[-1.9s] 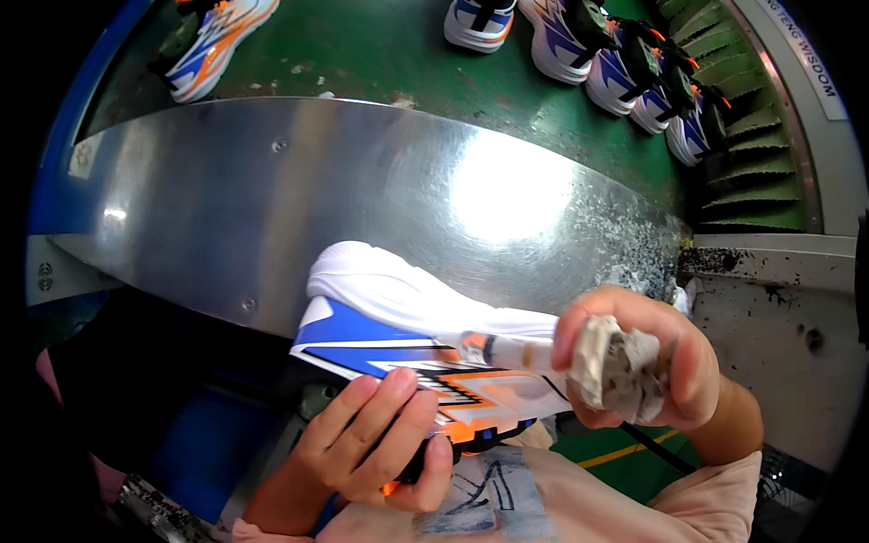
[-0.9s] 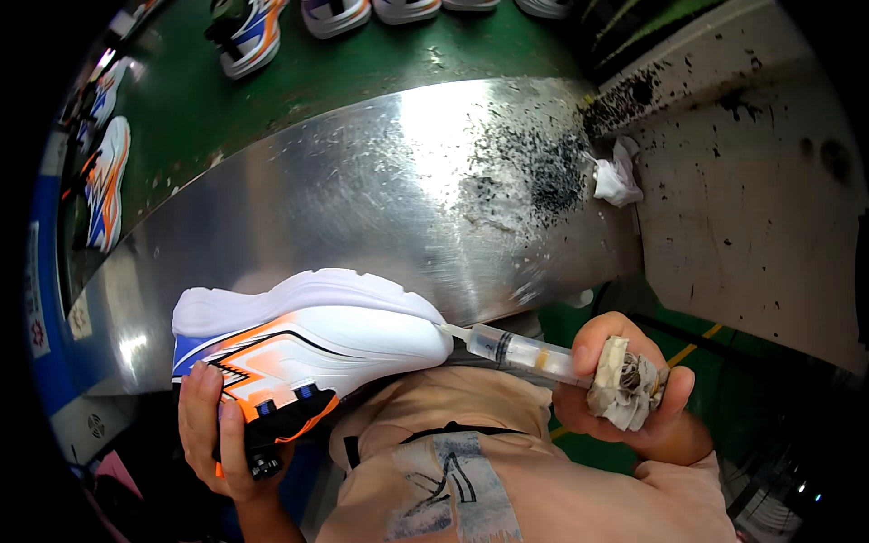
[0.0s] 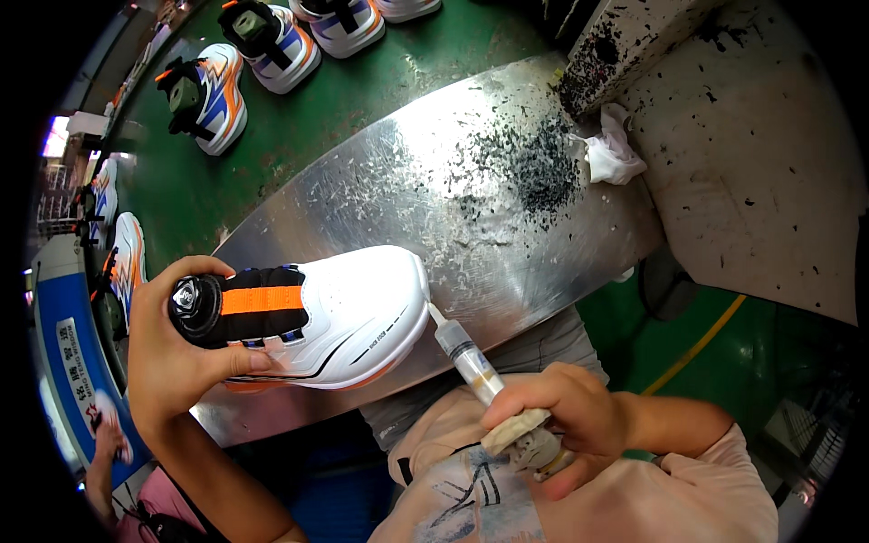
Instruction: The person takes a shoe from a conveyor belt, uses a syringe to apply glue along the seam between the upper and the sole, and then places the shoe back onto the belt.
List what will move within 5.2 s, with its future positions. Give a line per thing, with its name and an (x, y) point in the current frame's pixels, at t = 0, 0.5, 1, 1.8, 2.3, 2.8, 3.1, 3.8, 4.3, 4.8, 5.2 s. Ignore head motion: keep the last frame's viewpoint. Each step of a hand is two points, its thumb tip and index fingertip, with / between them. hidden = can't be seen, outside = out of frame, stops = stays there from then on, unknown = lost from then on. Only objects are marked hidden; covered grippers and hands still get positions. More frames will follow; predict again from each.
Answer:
glue syringe with cloth-wrapped grip: (492, 391) (529, 201) (536, 218) (521, 213) (529, 225) (518, 223) (527, 243) (608, 212) (153, 400) (172, 396) (172, 408)
white, blue and orange sneaker: (312, 319) (311, 395) (341, 398) (171, 162) (182, 141) stops
white, blue and orange sneaker: (126, 271) (126, 271) (126, 271) (126, 271) (126, 271) (158, 310) (210, 350) (268, 411) (290, 395) (299, 388) (292, 393)
left hand: (270, 361)/(224, 282) (294, 452)/(272, 456) (324, 464)/(312, 473) (166, 155)/(134, 149) (120, 315)/(112, 329) (166, 343)/(154, 344) (334, 442)/(276, 403) (338, 456)/(325, 443) (359, 474)/(356, 463) (343, 494)/(329, 470) (339, 497)/(319, 470)
right hand: (542, 514)/(484, 408) (557, 215)/(527, 171) (553, 237)/(532, 198) (500, 300)/(512, 227) (498, 316)/(512, 244) (493, 302)/(507, 231) (512, 287)/(516, 226) (619, 243)/(601, 199) (49, 326)/(128, 380) (96, 348)/(167, 386) (78, 405)/(172, 381)

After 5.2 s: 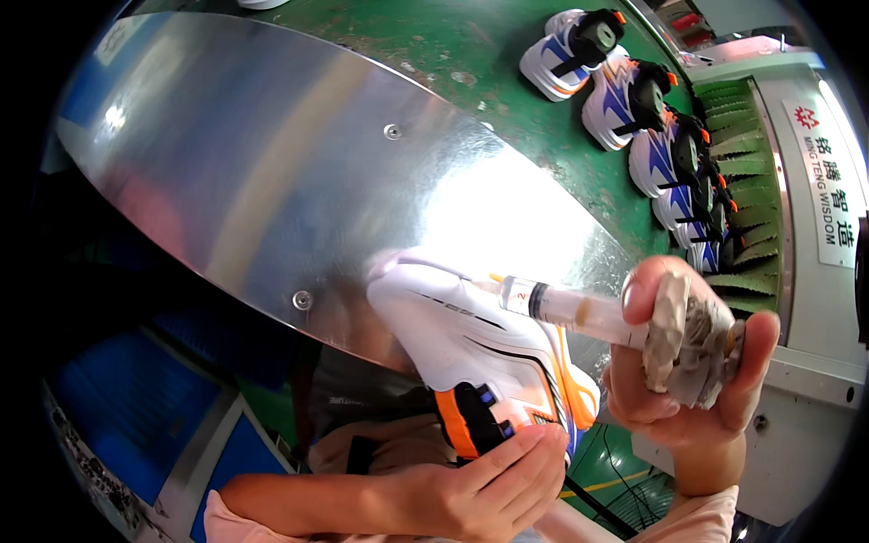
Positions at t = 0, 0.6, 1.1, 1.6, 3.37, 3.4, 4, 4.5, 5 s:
glue syringe with cloth-wrapped grip: (618, 322) (623, 432) (625, 448) (624, 428) (612, 350) (606, 344) (626, 424) (641, 457) (642, 454)
white, blue and orange sneaker: (482, 353) (483, 358) (551, 387) (605, 382) (561, 394) (551, 393) (492, 393) (510, 410) (551, 399)
left hand: (542, 485)/(553, 455) (507, 471)/(524, 458) (531, 448)/(553, 436) (567, 432)/(575, 387) (546, 425)/(588, 404) (532, 415)/(568, 405) (471, 465)/(489, 475) (442, 458)/(454, 468) (475, 433)/(527, 419)
right hand: (801, 292)/(617, 289) (707, 463)/(599, 420) (690, 465)/(609, 442) (669, 447)/(602, 422) (651, 343)/(633, 345) (654, 328)/(630, 335) (718, 435)/(607, 414) (710, 474)/(633, 458) (686, 482)/(621, 448)

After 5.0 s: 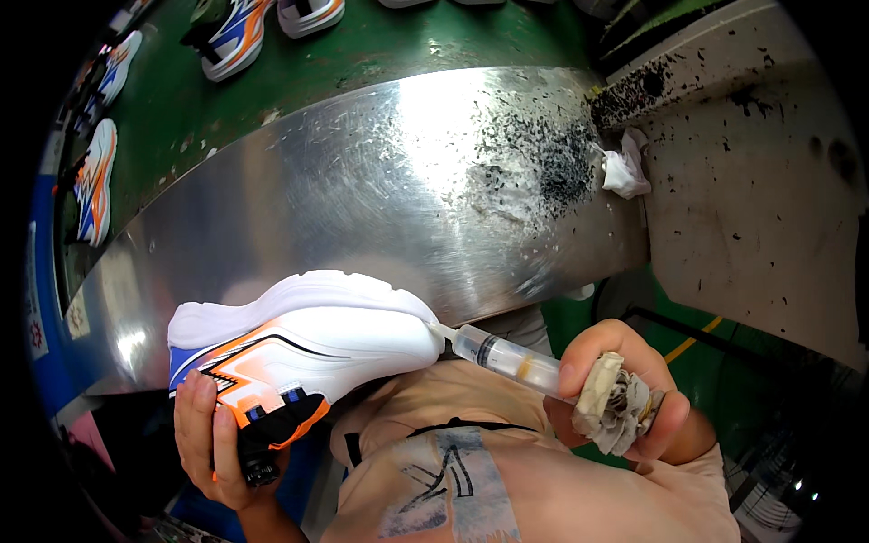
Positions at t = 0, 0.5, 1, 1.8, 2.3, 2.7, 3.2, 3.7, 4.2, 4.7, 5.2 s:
glue syringe with cloth-wrapped grip: (550, 376) (504, 336) (588, 280) (376, 199) (356, 217) (511, 192) (541, 256) (474, 289) (450, 312) (612, 196) (557, 195)
white, blue and orange sneaker: (299, 356) (316, 291) (276, 250) (242, 250) (247, 255) (264, 263) (267, 264) (257, 261) (257, 265) (255, 275) (144, 87)
left hand: (276, 413)/(214, 402) (271, 356)/(213, 268) (208, 286)/(185, 194) (190, 238)/(171, 221) (188, 245)/(168, 228) (171, 261)/(154, 245) (158, 273)/(153, 254) (162, 279)/(152, 262) (162, 281)/(154, 262) (189, 302)/(177, 282) (139, 85)/(104, 88)
right hand: (700, 423)/(527, 364) (604, 445)/(500, 345) (664, 404)/(588, 243) (339, 285)/(366, 168) (332, 291)/(342, 197) (468, 240)/(502, 159) (519, 308)/(533, 233) (623, 231)/(471, 271) (629, 289)/(436, 301) (704, 266)/(607, 160) (517, 263)/(546, 200)

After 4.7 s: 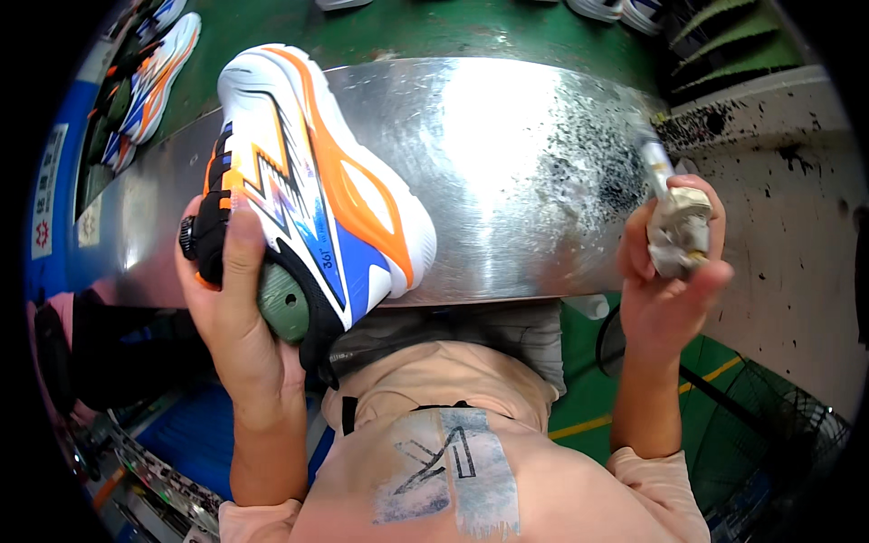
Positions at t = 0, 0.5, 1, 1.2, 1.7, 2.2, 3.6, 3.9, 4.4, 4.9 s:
glue syringe with cloth-wrapped grip: (669, 204) (611, 199) (617, 221) (612, 222) (604, 203) (621, 264) (654, 235) (177, 145) (156, 195) (215, 237)
white, blue and orange sneaker: (312, 197) outside outside stops
white, blue and orange sneaker: (157, 79) (157, 79) (157, 79) (160, 83) (176, 132) (263, 175) (293, 261) (290, 266) stops
left hand: (235, 203)/(221, 188) outside (160, 50)/(136, 41) (140, 119)/(125, 124) (167, 176)/(139, 174) (200, 253)/(147, 108) (350, 371)/(345, 339) (354, 386)/(365, 367) (355, 406)/(356, 373) (350, 402)/(359, 386)
right hand: (740, 276)/(668, 175) (564, 253)/(599, 202) (558, 277)/(598, 231) (555, 278)/(595, 233) (552, 253)/(588, 210) (643, 286)/(612, 243) (753, 256)/(651, 218) unknown

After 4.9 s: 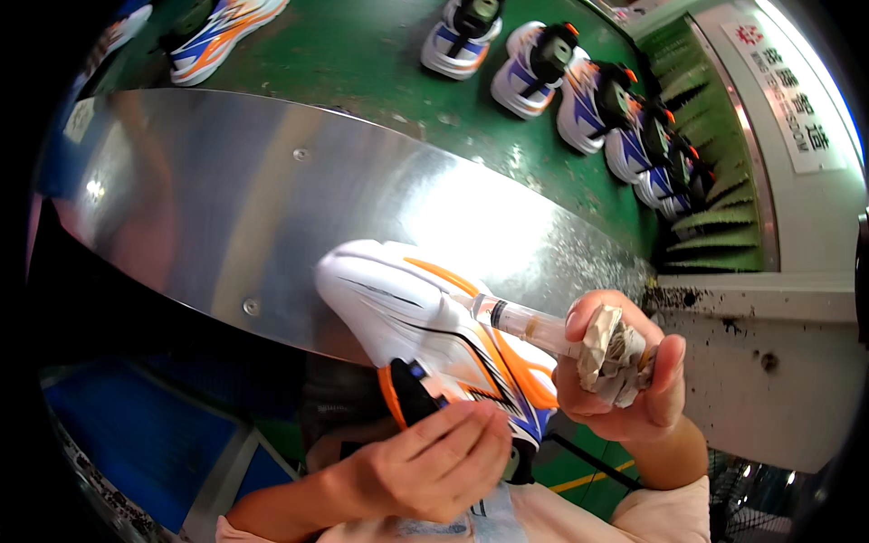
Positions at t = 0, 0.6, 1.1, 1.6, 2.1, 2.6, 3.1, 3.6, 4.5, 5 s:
glue syringe with cloth-wrapped grip: (559, 335) (599, 421) (605, 414) (602, 415) (618, 404) (615, 418) (595, 390) (559, 284) (627, 405) (629, 413)
white, blue and orange sneaker: (441, 339) (485, 363) (540, 369) (560, 366) (591, 359) (596, 377) (630, 415) (506, 375) (464, 377) (486, 370)
left hand: (479, 454)/(496, 440) (472, 435)/(492, 424) (521, 435)/(507, 395) (523, 422)/(531, 369) (551, 366)/(594, 302) (601, 330)/(583, 288) (607, 386)/(646, 349) (425, 385)/(447, 383) (412, 428)/(428, 447) (418, 411)/(440, 405)
right hand: (702, 340)/(546, 323) (683, 435)/(576, 412) (678, 421)/(594, 413) (659, 431)/(585, 414) (651, 430)/(592, 394) (631, 463)/(595, 413) (623, 389)/(599, 388) (589, 237)/(568, 306) (721, 409)/(615, 403) (688, 427)/(615, 408)

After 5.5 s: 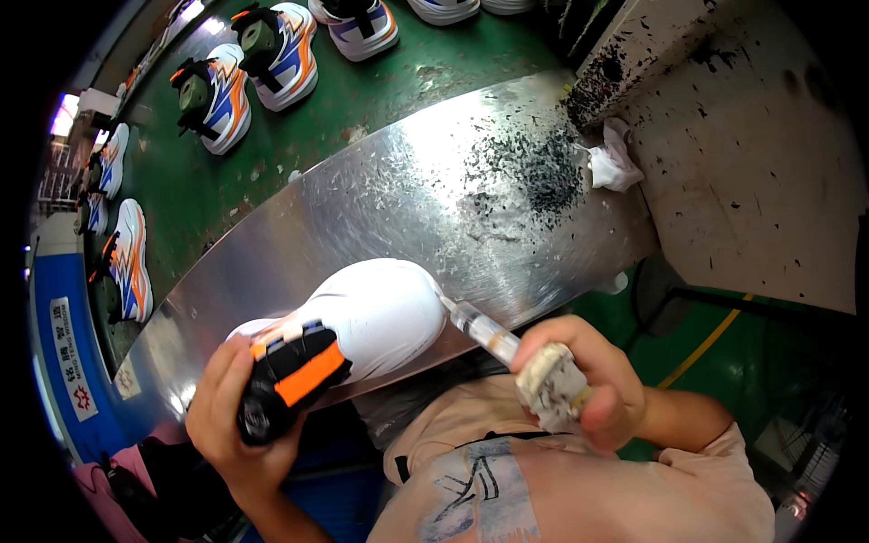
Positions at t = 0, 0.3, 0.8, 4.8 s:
glue syringe with cloth-wrapped grip: (516, 353) (502, 354) (552, 245) (560, 226)
white, blue and orange sneaker: (339, 339) (331, 320) (138, 227) (152, 159)
white, blue and orange sneaker: (126, 262) (126, 262) (126, 262) (318, 345)
left hand: (305, 393)/(247, 350) (282, 365)/(239, 293) (145, 254)/(137, 219) (301, 423)/(283, 378)
right hand: (617, 403)/(505, 347) (578, 431)/(499, 355) (548, 334)/(537, 240) (569, 255)/(554, 213)

